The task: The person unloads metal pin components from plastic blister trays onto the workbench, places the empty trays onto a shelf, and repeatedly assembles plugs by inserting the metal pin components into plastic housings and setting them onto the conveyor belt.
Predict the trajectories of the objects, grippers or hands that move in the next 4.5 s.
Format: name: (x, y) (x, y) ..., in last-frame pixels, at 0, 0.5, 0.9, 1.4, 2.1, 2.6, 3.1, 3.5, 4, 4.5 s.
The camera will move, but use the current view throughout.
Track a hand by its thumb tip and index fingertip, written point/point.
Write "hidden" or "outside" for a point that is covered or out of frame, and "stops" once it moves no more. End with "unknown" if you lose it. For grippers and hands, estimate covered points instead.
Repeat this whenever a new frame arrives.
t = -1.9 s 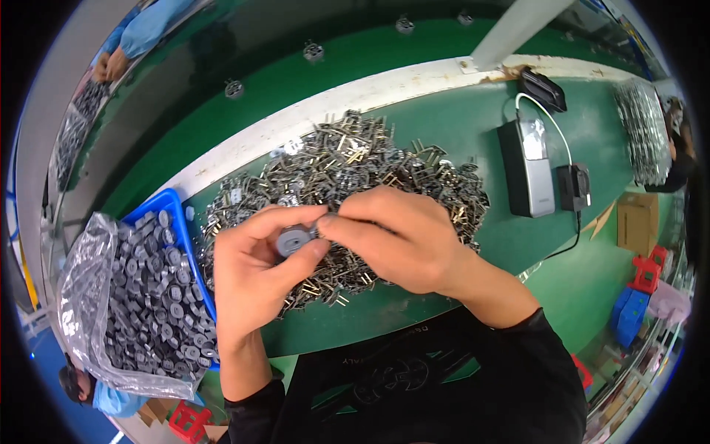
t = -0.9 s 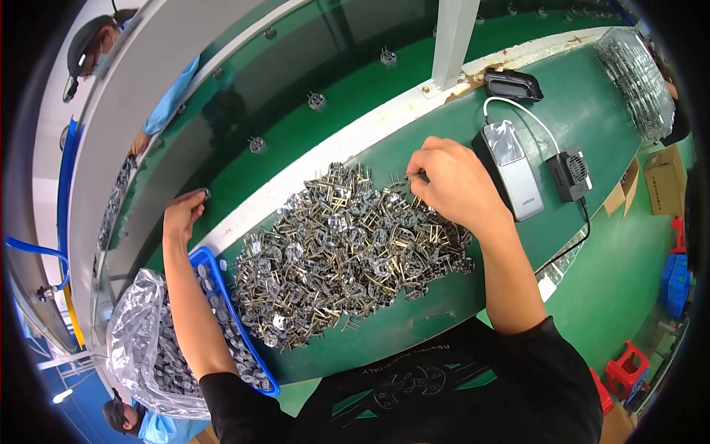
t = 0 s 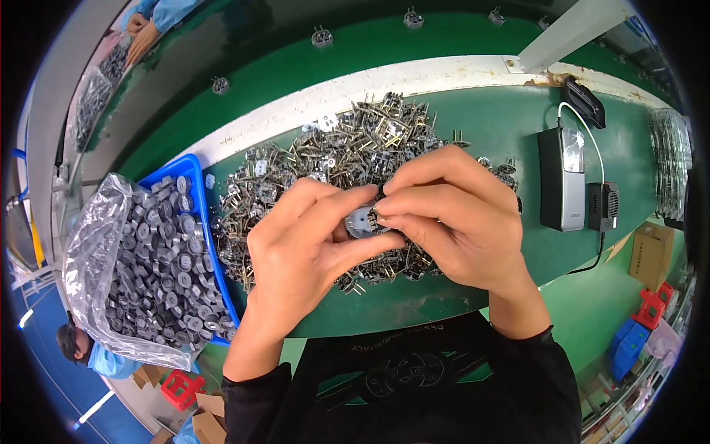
gray plastic plug housing: (361, 223) (364, 221) (348, 217) (189, 110) (213, 96) stops
metal pin component: (376, 215) (372, 221) hidden hidden (213, 92) stops
gray plastic plug housing: hidden hidden hidden hidden (167, 188) (309, 199) (388, 222) (371, 212) (196, 103) (260, 61)
metal pin component: hidden hidden hidden (460, 138) (482, 145) (419, 193) (392, 220) (373, 213) (198, 101) (260, 58)
gray plastic plug housing: hidden hidden hidden hidden hidden (307, 243) (358, 240) (341, 227) (234, 163) (184, 131)
left hand: (380, 235)/(363, 186) (392, 238)/(371, 192) (360, 229)/(365, 181) (189, 109)/(187, 109) (186, 178)/(178, 178) (301, 219)/(313, 158) (380, 247)/(385, 191) (376, 238)/(380, 182) (192, 107)/(193, 102) (187, 130)/(188, 107)
right hand: (392, 216)/(391, 204) (386, 219)/(384, 207) (389, 218)/(379, 202) (465, 147)/(464, 138) (491, 128)/(489, 127) (427, 190)/(424, 160) (403, 222)/(407, 207) (390, 211)/(390, 198) (460, 126)/(463, 113) (475, 123)/(475, 109)

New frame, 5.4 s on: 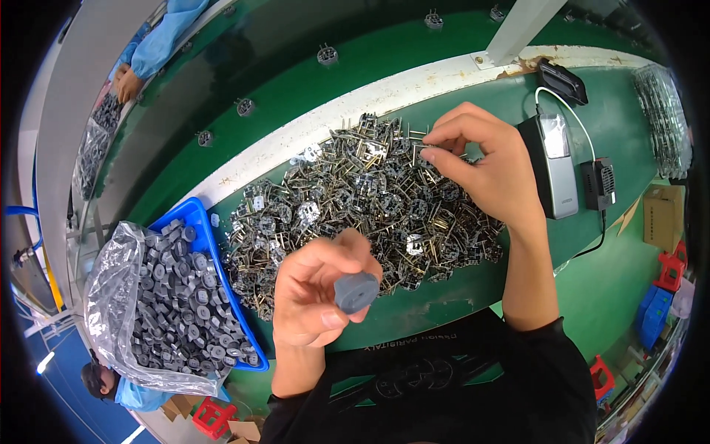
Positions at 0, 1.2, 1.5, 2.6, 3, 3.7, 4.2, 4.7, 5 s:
gray plastic plug housing: (356, 292) (360, 244) (296, 220) (291, 81) stops
metal pin component: (425, 148) (364, 243) (302, 214) (290, 78) stops
gray plastic plug housing: hidden hidden hidden (150, 248) (283, 261) (324, 257) (179, 167) (201, 143) (201, 143)
metal pin component: hidden hidden hidden (461, 141) (366, 232) (330, 255) (179, 164) (199, 141) (199, 141)
metal pin component: hidden hidden hidden hidden hidden hidden hidden (444, 142) (430, 141)
left hand: (331, 316)/(354, 255) (379, 250)/(360, 211) (279, 224)/(275, 193) (187, 237)/(176, 221) (287, 282)/(265, 244) (327, 276)/(306, 246) (181, 160)/(181, 153) (198, 239)/(185, 241) (188, 237)/(173, 226)
right hand: (433, 153)/(431, 145) (374, 239)/(370, 226) (404, 197)/(386, 172) (445, 158)/(443, 136) (363, 237)/(358, 219) (347, 257)/(343, 241) (433, 144)/(432, 131) (437, 150)/(429, 129) (417, 161)/(413, 147)

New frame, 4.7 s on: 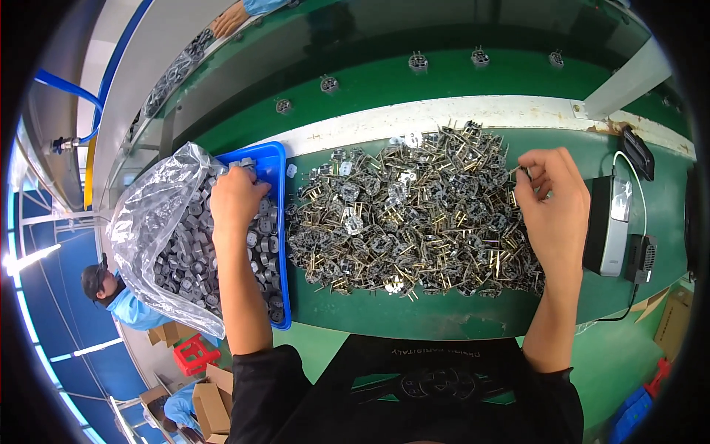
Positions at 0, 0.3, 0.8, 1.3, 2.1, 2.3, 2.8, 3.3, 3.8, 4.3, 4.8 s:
gray plastic plug housing: (246, 166) (250, 163) (424, 248) (414, 248) (275, 122) (292, 111) stops
metal pin component: (521, 173) (510, 168) (431, 246) (419, 252) (316, 134) (291, 108) stops
gray plastic plug housing: hidden hidden hidden hidden hidden hidden (247, 192) (427, 227) (424, 237) hidden hidden
metal pin component: hidden hidden hidden hidden (534, 186) (541, 188) (537, 174) (448, 230) (417, 240) hidden hidden
gray plastic plug housing: hidden hidden hidden hidden hidden hidden hidden (398, 242) (397, 244) (391, 208) (368, 197)
left hand: (265, 183)/(251, 181) (262, 177)/(250, 162) (415, 260)/(431, 220) (425, 263)/(436, 223) (263, 120)/(257, 115) (252, 140)/(245, 142) (252, 205)/(243, 184) (421, 250)/(425, 204) (429, 264)/(438, 215) (407, 213)/(414, 188) (244, 107)/(248, 103)
right hand: (525, 177)/(525, 156) (508, 180)/(510, 166) (442, 242)/(439, 229) (438, 248)/(426, 236) (530, 189)/(535, 181) (541, 188)/(546, 181) (544, 188)/(547, 173) (449, 242)/(451, 219) (442, 246)/(441, 232) (451, 226)/(451, 202) (514, 198)/(516, 192)

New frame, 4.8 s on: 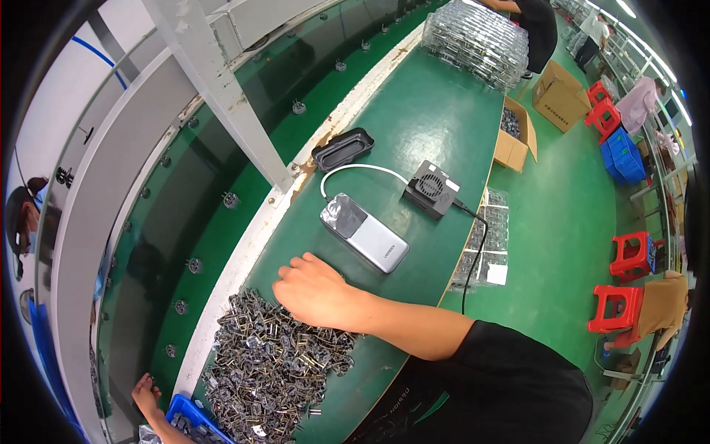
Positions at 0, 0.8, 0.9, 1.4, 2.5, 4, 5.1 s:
gray plastic plug housing: (220, 392) (199, 398) (217, 381) (238, 375) (247, 378) (146, 374) (146, 374)
metal pin component: hidden (274, 280) (270, 297) (260, 336) (260, 371) (144, 372) (144, 372)
left hand: (146, 377)/(145, 372) (206, 399)/(181, 380) (233, 384)/(202, 366) (263, 376)/(231, 359) (267, 375)/(242, 362) (182, 419)/(174, 418) (219, 400)/(208, 378)
right hand: (298, 300)/(296, 295) (266, 274)/(258, 263) (257, 292)/(247, 283) (258, 340)/(237, 337) (259, 369)/(246, 367) (289, 281)/(279, 278) (261, 346)/(252, 341)

